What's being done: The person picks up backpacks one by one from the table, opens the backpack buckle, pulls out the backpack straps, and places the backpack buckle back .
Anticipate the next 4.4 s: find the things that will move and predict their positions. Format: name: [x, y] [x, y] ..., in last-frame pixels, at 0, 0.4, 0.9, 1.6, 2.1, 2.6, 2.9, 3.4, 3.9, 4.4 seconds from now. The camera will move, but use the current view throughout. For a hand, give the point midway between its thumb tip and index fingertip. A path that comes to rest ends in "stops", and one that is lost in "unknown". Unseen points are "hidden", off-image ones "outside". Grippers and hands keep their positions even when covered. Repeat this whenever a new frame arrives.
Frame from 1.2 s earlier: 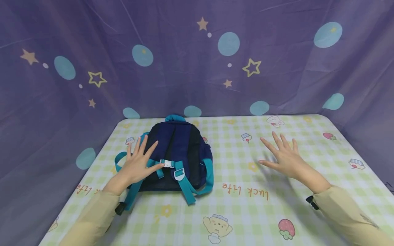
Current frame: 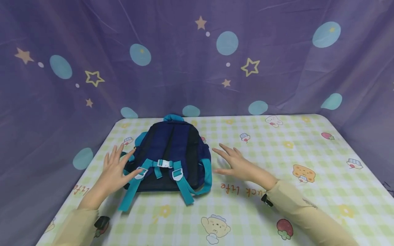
navy backpack with teal straps: [171, 155] [171, 155] [171, 155] [170, 155] [173, 154] [181, 154] [186, 153] [195, 153] [204, 153] [214, 151]
white pronged buckle clip: [163, 163] [163, 163] [163, 163] [162, 163] [166, 164] [174, 162] [179, 162] [190, 162] [201, 161] [212, 159]
left hand: [134, 160] [131, 165] [131, 169] [134, 172] [138, 172] [146, 171] [151, 171] [161, 170] [172, 170] [184, 169]
right hand: [209, 160] [199, 165] [191, 172] [193, 175] unknown

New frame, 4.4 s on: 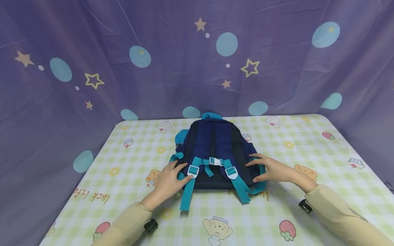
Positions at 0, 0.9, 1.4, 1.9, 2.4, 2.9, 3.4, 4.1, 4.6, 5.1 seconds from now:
navy backpack with teal straps: [215, 152] [227, 151] stops
white pronged buckle clip: [214, 161] [226, 159] stops
left hand: [185, 171] [198, 169] [199, 169] [195, 164] [210, 162] [219, 160] stops
right hand: [244, 174] [257, 172] unknown

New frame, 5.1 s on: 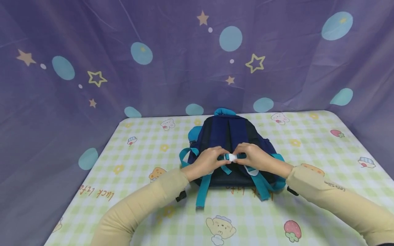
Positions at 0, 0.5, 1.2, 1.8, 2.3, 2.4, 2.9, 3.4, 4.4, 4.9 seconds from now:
white pronged buckle clip: [229, 156] [226, 156] [222, 153] [221, 150] [222, 150] [222, 149] [223, 150] stops
left hand: [226, 159] [223, 158] [220, 155] [219, 152] [219, 151] [219, 151] [221, 151] [221, 151] [221, 154] [219, 154]

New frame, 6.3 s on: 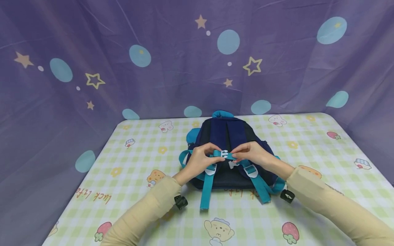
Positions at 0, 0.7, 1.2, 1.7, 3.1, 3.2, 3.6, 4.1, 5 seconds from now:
left hand: [219, 155] [219, 157] [218, 156] [219, 156] [220, 157] [220, 156] [216, 156] [216, 158] [215, 164]

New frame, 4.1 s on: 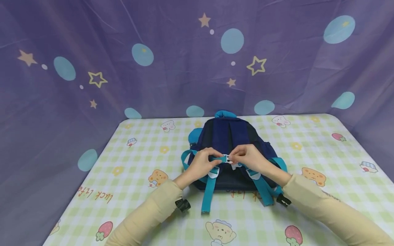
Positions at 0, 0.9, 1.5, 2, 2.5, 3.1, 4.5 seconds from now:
white pronged buckle clip: [228, 159] [233, 158] [230, 161] [231, 164] [231, 165] [232, 167] [234, 172]
left hand: [218, 159] [218, 165] [223, 169] [222, 162] [223, 160] [224, 165] [215, 159]
right hand: [225, 158] [231, 156] [230, 160] [231, 163] [230, 165] [232, 167] [233, 172]

